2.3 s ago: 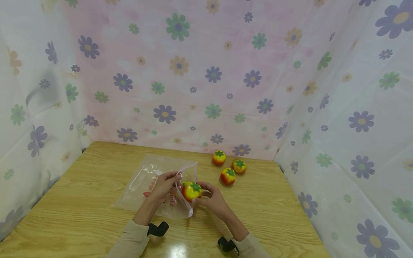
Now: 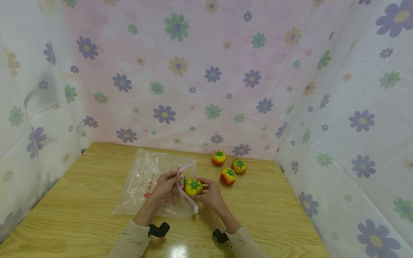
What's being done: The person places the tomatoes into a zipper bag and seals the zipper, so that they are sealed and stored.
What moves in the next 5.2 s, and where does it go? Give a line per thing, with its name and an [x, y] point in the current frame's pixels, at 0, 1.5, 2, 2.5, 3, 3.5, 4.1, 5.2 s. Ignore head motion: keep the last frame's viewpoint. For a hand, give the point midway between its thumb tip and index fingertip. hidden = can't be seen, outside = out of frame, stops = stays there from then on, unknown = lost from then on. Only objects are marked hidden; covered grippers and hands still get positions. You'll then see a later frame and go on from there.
yellow-red tomato: [194, 188] [190, 186] [189, 187] [189, 185] [187, 185] [185, 188] stops
right hand: [198, 189] [194, 187] [194, 187] [193, 186] [190, 185] [190, 186] [189, 187] [217, 174]

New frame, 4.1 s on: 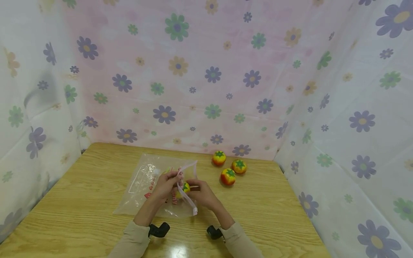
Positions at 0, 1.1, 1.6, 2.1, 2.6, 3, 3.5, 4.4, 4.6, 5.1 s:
yellow-red tomato: [228, 177] [228, 177] [228, 177] [228, 177] [228, 176] [227, 176] [224, 176] [206, 186] [203, 189] [199, 192]
right hand: [189, 188] [217, 174] [231, 172] [236, 174] [234, 176] [232, 176] [228, 176] [210, 186] [207, 189] [203, 192]

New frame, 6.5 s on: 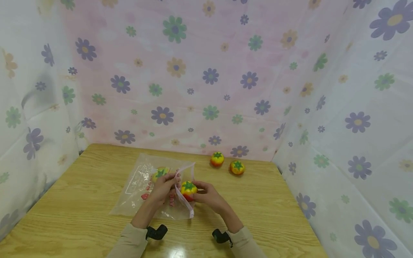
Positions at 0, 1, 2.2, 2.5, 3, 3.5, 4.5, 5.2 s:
right hand: [194, 189] [191, 187] [191, 191] [194, 190] [200, 187] [209, 185] [220, 182] [239, 174]

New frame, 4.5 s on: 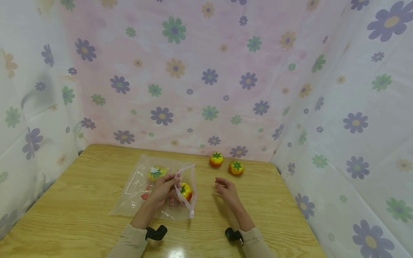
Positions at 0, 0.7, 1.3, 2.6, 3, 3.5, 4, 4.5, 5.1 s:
yellow-red tomato: [236, 168] [236, 168] [236, 168] [236, 167] [236, 168] [235, 170] [232, 171] [223, 174] [209, 183]
right hand: [220, 182] [238, 174] [248, 171] [243, 167] [242, 168] [241, 170] [237, 171] [229, 174] [214, 182]

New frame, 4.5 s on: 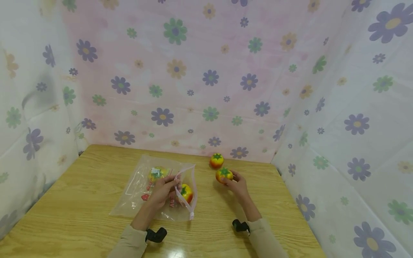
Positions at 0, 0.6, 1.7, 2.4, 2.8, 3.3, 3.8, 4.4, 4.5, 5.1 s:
yellow-red tomato: [185, 193] [185, 193] [185, 191] hidden hidden hidden [168, 179] stops
yellow-red tomato: [224, 176] [210, 184] [199, 195] [193, 193] [193, 189] [190, 187] [186, 190] [183, 195] stops
yellow-red tomato: [158, 175] [158, 175] [158, 175] [152, 172] [151, 172] stops
right hand: [229, 176] [214, 184] [203, 195] [197, 192] [196, 188] [193, 187] [191, 190] [189, 193] [189, 193] [194, 192]

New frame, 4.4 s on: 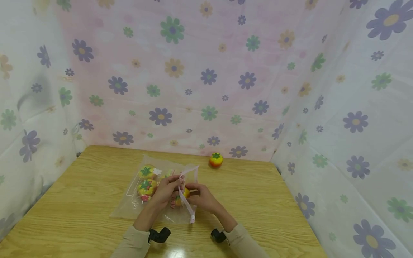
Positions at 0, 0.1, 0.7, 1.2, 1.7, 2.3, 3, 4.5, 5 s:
right hand: [188, 193] [188, 193] [193, 192] [210, 179] [224, 171] [227, 168] [224, 163] stops

